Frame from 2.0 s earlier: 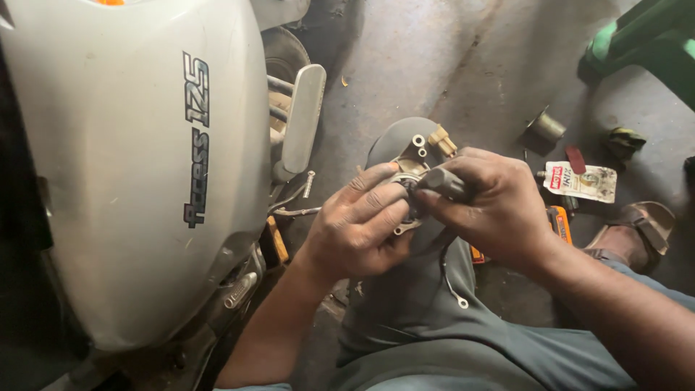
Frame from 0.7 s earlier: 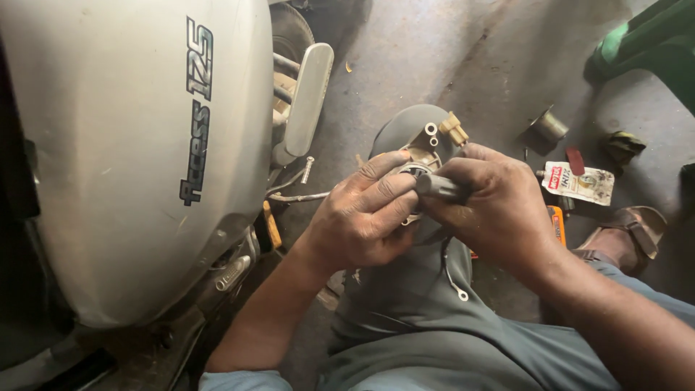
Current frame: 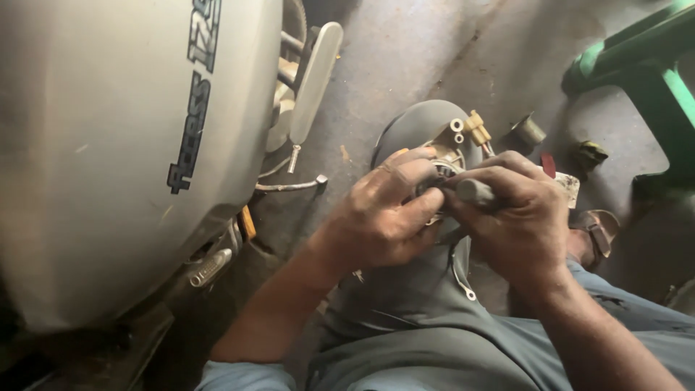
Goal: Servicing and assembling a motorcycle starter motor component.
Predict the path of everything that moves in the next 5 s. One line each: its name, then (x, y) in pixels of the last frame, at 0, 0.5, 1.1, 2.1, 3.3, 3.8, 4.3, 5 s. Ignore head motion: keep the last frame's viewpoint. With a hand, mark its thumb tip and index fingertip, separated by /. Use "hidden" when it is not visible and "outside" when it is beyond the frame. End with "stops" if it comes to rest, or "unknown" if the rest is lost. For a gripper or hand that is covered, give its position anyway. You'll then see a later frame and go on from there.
right hand: (445, 199)/(450, 179) (446, 192)/(452, 174) (447, 206)/(452, 185) (449, 189)/(458, 177) (448, 193)/(454, 163) (448, 196)/(460, 169) (452, 192)/(459, 169) (453, 197)/(458, 175)

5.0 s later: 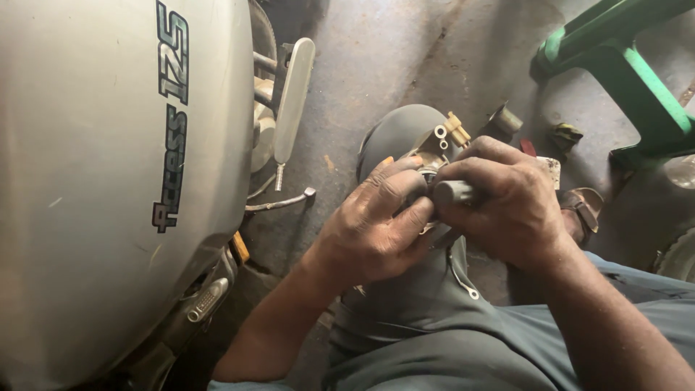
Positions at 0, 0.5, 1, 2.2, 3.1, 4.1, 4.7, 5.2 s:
starter motor end housing with cable: (430, 172) (437, 175) (433, 176) (428, 174) (423, 171) (423, 190) (401, 194) (403, 190)
screwdriver with dark grey handle: (452, 192) (463, 203) (458, 212) (486, 202) (476, 158) (574, 108) (683, 29) (641, 69)
left hand: (428, 229)/(430, 199) (431, 232)/(433, 203) (437, 232)/(432, 204) (425, 225)/(423, 212) (422, 212)/(419, 197) (418, 221)/(413, 195) (390, 229)/(391, 199) (387, 215)/(384, 184)
right hand: (438, 202)/(440, 179) (438, 202)/(443, 182) (439, 210)/(440, 191) (439, 199)/(463, 170) (435, 182)/(438, 159) (555, 117)/(533, 87) (679, 52)/(653, 29) (557, 99)/(578, 59)

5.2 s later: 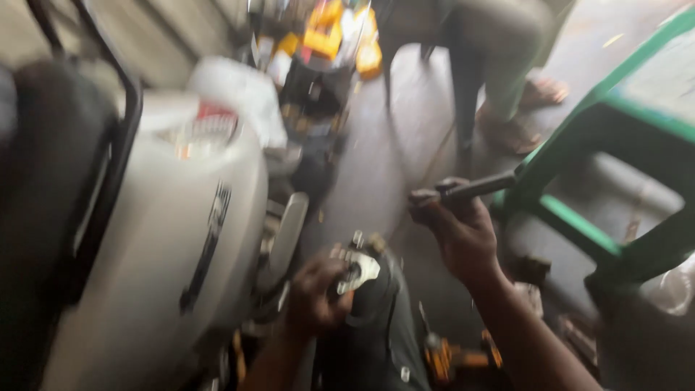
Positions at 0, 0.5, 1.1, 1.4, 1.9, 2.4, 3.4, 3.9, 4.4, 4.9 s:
starter motor end housing with cable: (356, 269) (352, 255) (351, 258) (350, 258) (350, 258) (351, 254) (354, 269) (351, 268) (356, 273) (358, 273)
screwdriver with dark grey handle: (472, 189) (406, 221) (405, 224) (401, 230) (402, 237) (399, 229) (388, 219) (386, 217) (391, 221) (393, 220)
left hand: (346, 287)/(343, 266) (353, 279)/(348, 258) (353, 282)/(347, 259) (353, 281)/(346, 260) (352, 280)/(346, 257) (351, 281)/(345, 258) (356, 291)/(356, 269) (354, 292)/(349, 268) (359, 295)/(354, 270) (359, 297)/(356, 272)
right hand: (434, 208)/(439, 186) (379, 242)/(381, 220) (379, 244)/(382, 224) (375, 248)/(378, 230) (372, 252)/(376, 237) (366, 249)/(375, 230) (367, 246)/(369, 230) (367, 248)/(368, 232) (370, 248)/(373, 234) (373, 249)/(374, 232)

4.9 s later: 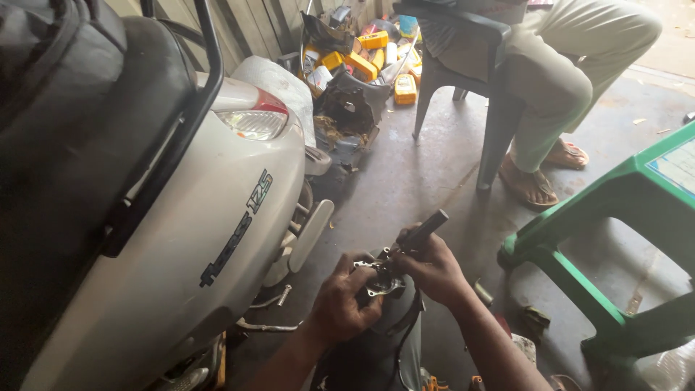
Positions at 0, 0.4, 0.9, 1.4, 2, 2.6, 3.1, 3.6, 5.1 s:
screwdriver with dark grey handle: (420, 232) (418, 231) (418, 232) (424, 228) (424, 228) (424, 228) (423, 227) (422, 230) (450, 277)
left hand: (377, 298)/(378, 274) (378, 299)/(380, 276) (378, 300)/(378, 276) (383, 289)/(380, 262) (382, 287)/(380, 262) (379, 289)/(379, 262) (380, 287)/(380, 262) (379, 287)/(379, 264) (377, 283)/(374, 258)
right hand: (395, 255)/(399, 241) (395, 255)/(396, 244) (395, 255)/(397, 241) (399, 252)/(403, 235) (398, 252)/(403, 235) (398, 253)/(402, 238) (397, 250)/(402, 238) (394, 251)/(398, 240) (444, 297)/(448, 286)

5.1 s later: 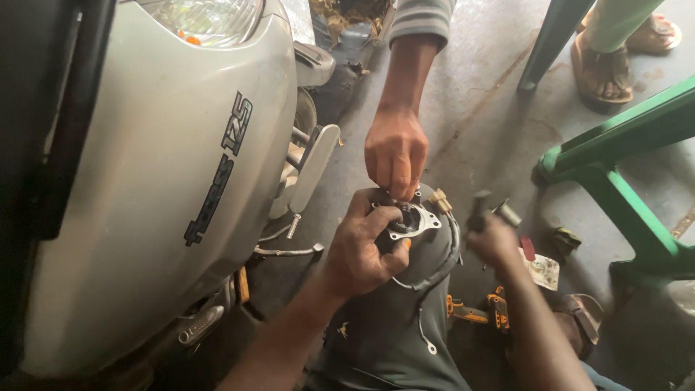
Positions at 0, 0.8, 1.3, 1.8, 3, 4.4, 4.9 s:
starter motor end housing with cable: (408, 218) (409, 214) (407, 212) (407, 219) (408, 228) (386, 232) (383, 234)
screwdriver with dark grey handle: (478, 215) hidden hidden hidden hidden (426, 217) (426, 217)
left hand: (403, 244)/(401, 213) (408, 240)/(403, 207) (411, 239)/(397, 202) (405, 245)/(406, 211) (409, 254)/(410, 224) (373, 281)/(368, 254) unknown
right hand: (468, 236)/(474, 223) (426, 265)/(414, 223) (421, 258)/(414, 226) (421, 248)/(411, 235) (421, 255)/(403, 222) (469, 284)/(474, 281) (517, 286)/(533, 283)

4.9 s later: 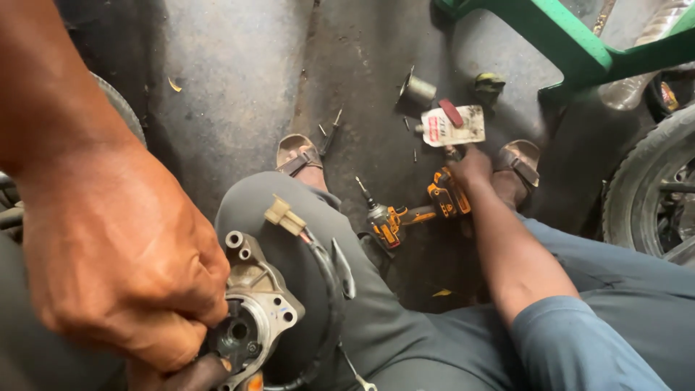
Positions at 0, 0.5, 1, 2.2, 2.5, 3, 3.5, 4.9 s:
starter motor end housing with cable: (248, 328) (246, 330) (241, 374) (242, 375) (249, 369) (239, 367) (236, 371) (270, 307)
starter motor armature: (453, 154) (431, 138) (368, 223) outside outside outside (193, 385) (212, 318)
right hand: (447, 160)/(460, 147) (423, 152)/(421, 135) (398, 243)/(356, 188) outside outside outside outside (336, 361)/(296, 249)

